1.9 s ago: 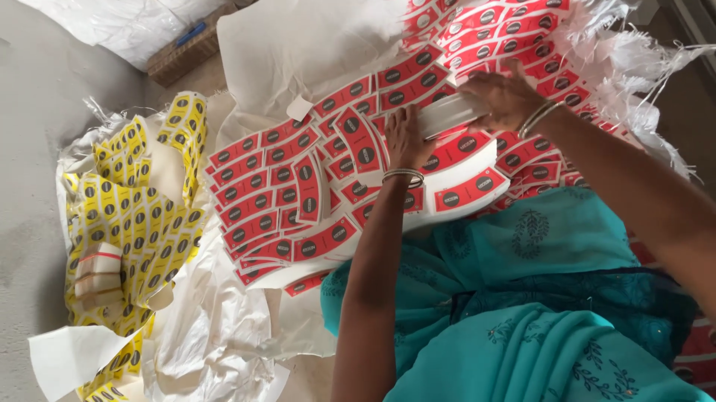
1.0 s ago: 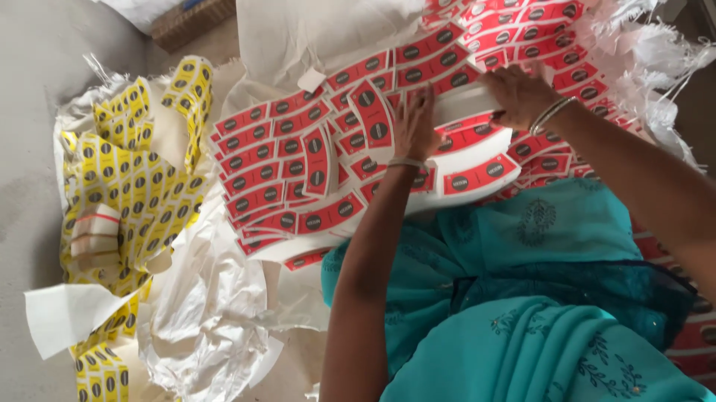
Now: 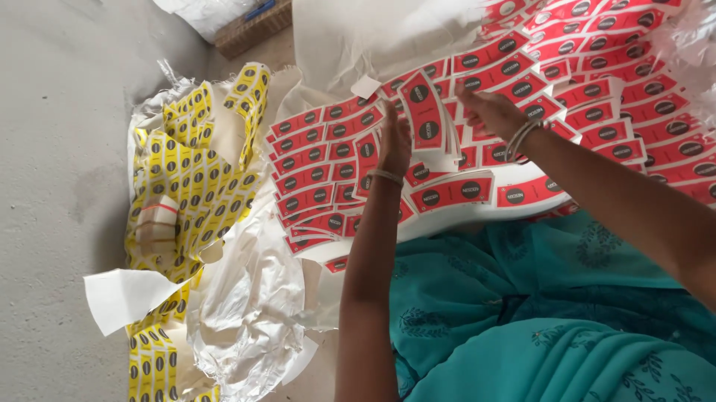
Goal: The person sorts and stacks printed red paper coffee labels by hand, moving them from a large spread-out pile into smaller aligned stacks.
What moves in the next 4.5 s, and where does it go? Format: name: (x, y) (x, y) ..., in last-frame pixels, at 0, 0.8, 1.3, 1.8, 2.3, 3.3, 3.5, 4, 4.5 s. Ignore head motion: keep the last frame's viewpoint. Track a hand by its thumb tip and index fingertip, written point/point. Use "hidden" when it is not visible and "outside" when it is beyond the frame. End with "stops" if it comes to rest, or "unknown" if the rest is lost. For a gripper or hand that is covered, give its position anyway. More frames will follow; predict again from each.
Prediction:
thick stack of red labels: (426, 113) (422, 126) (433, 118) (421, 125) (428, 124) (432, 107) (432, 124) (438, 125) (432, 136)
left hand: (388, 101)/(398, 97) (415, 106)/(428, 112) (422, 106)/(433, 115) (411, 109)/(428, 111) (415, 111)/(428, 115) (360, 142)/(380, 124) (427, 148)/(395, 112) (381, 128)/(397, 118) (400, 118)/(383, 100)
right hand: (459, 92)/(463, 110) (451, 86)/(438, 122) (450, 81)/(447, 123) (459, 75)/(449, 115) (450, 78)/(449, 116) (456, 155)/(429, 78) (453, 171)/(419, 99) (462, 179)/(429, 107) (457, 177)/(427, 116)

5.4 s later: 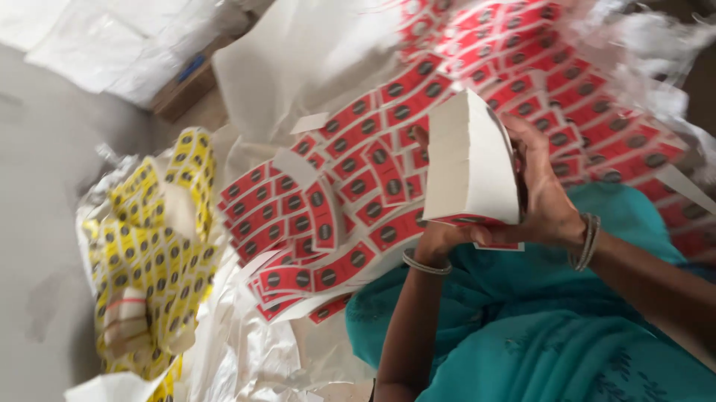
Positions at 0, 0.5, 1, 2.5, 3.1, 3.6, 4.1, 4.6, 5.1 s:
thick stack of red labels: (472, 165) (563, 189) (538, 238) (526, 239) (569, 225) (532, 229) (529, 259) (565, 273) (520, 228)
green rubber band: hidden hidden hidden hidden hidden (586, 201) (622, 208) (557, 249) (551, 241)
left hand: (471, 192)/(448, 153) (545, 181)/(553, 168) (504, 209)/(522, 203) (497, 218)/(515, 218) (515, 201)/(546, 192) (494, 206)/(546, 190) (489, 228)/(530, 215) (546, 251)/(561, 253) (507, 209)/(523, 202)
right hand: (476, 236)/(506, 121) (576, 209)/(607, 144) outside outside/(709, 215) (671, 179)/(661, 180) (595, 203)/(585, 197) (638, 186)/(531, 163) (580, 267)/(479, 246) (610, 286)/(586, 275)

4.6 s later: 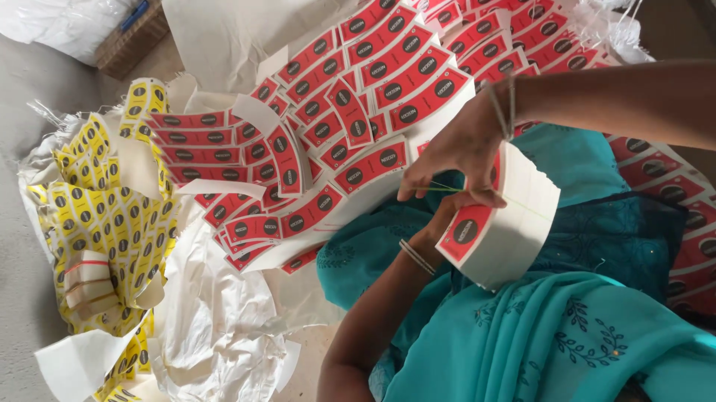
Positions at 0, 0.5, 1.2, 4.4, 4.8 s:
thick stack of red labels: (500, 216) (447, 176) (470, 173) hidden hidden
left hand: (479, 197)/(497, 197) (431, 159)/(451, 150) (474, 157)/(454, 145) (581, 174)/(626, 111) (469, 287)/(472, 254)
right hand: (488, 208)/(400, 200) (528, 223)/(510, 215) (493, 169)/(467, 153) outside (536, 86)/(542, 70)

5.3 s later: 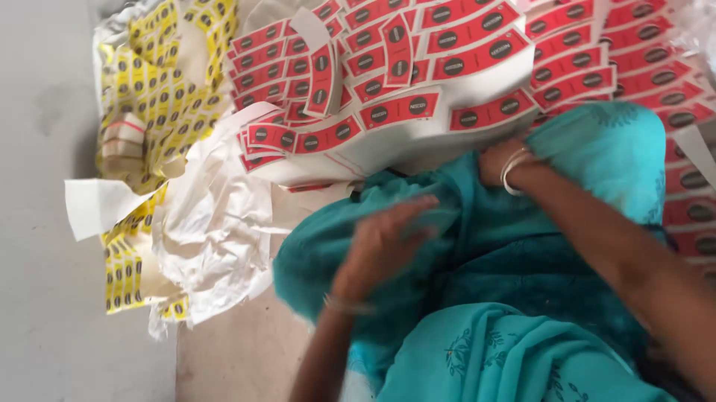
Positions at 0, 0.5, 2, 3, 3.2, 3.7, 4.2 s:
thin bunch of red labels: (398, 50) (398, 50) (411, 69) outside (446, 25) (496, 37) (442, 52)
white-backed curved label: (310, 29) (310, 29) (310, 29) (341, 20) (345, 27) outside hidden
short stack of curved red labels: (322, 80) (322, 80) (322, 80) (322, 80) (322, 80) (322, 80) (350, 73)
left hand: (426, 235)/(429, 206) (318, 85)/(318, 73) (268, 105)/(270, 98) (335, 21)/(315, 6) (333, 25)/(320, 6) outside (339, 103)/(339, 98)
right hand: (486, 170)/(489, 163) (459, 189)/(450, 184) (383, 56)/(389, 56) outside (421, 1)/(422, 7) (476, 13)/(479, 26) (422, 28)/(425, 38)

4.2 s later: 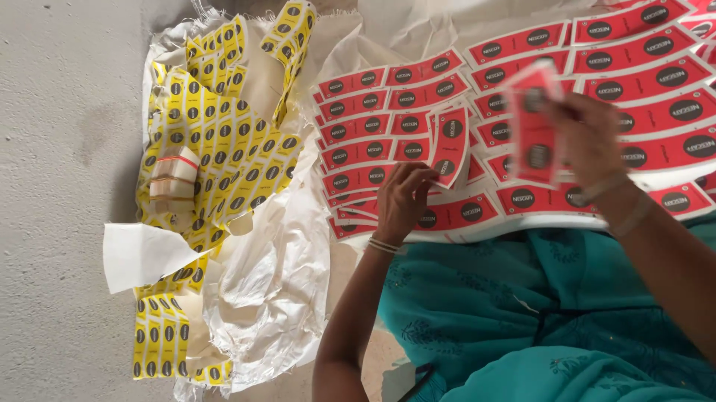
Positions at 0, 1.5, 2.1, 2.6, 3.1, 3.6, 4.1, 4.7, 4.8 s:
short stack of curved red labels: (450, 147) (447, 150) (436, 155) stops
fanned bunch of red label stacks: (683, 155) (683, 155) (683, 155) (683, 155) (683, 155) (679, 154) (673, 158) (662, 157) (668, 151)
left hand: (433, 178)/(435, 174) (439, 140)/(439, 132) (674, 100)/(676, 71) (693, 100)/(697, 57) outside/(703, 56) outside/(700, 56) (715, 92)/(698, 56) (707, 95)/(698, 56) (704, 95)/(697, 52)
right hand: (550, 111)/(547, 120) (459, 142)/(444, 133) outside outside (660, 118)/(689, 93) (661, 134)/(672, 104) (713, 116)/(715, 102) (703, 113)/(706, 101) outside

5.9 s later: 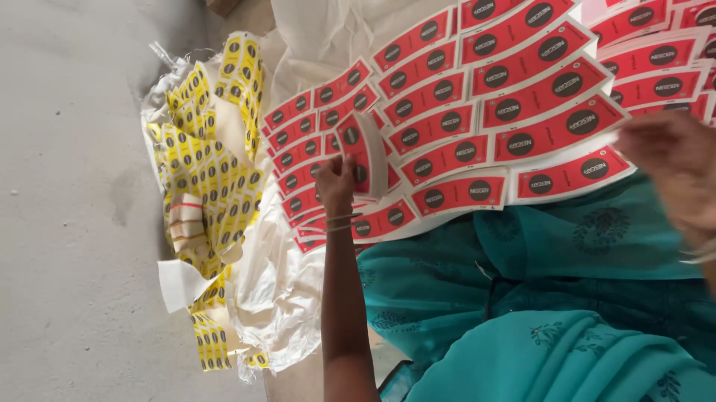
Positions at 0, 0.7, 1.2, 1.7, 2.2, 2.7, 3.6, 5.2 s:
fanned bunch of red label stacks: (654, 61) (650, 102) (649, 117) outside outside outside (611, 199) (474, 246)
thick curved stack of red labels: hidden hidden hidden hidden outside outside (688, 217) (697, 270)
left hand: (355, 152)/(344, 154) (509, 124)/(493, 67) (530, 120)/(518, 79) (648, 171)/(684, 140) outside/(703, 96) outside (585, 228)/(575, 197) (459, 229)/(462, 209)
right hand: (629, 144)/(625, 129) (645, 94)/(674, 46) (659, 112)/(667, 73) outside outside outside (645, 224)/(662, 193) outside

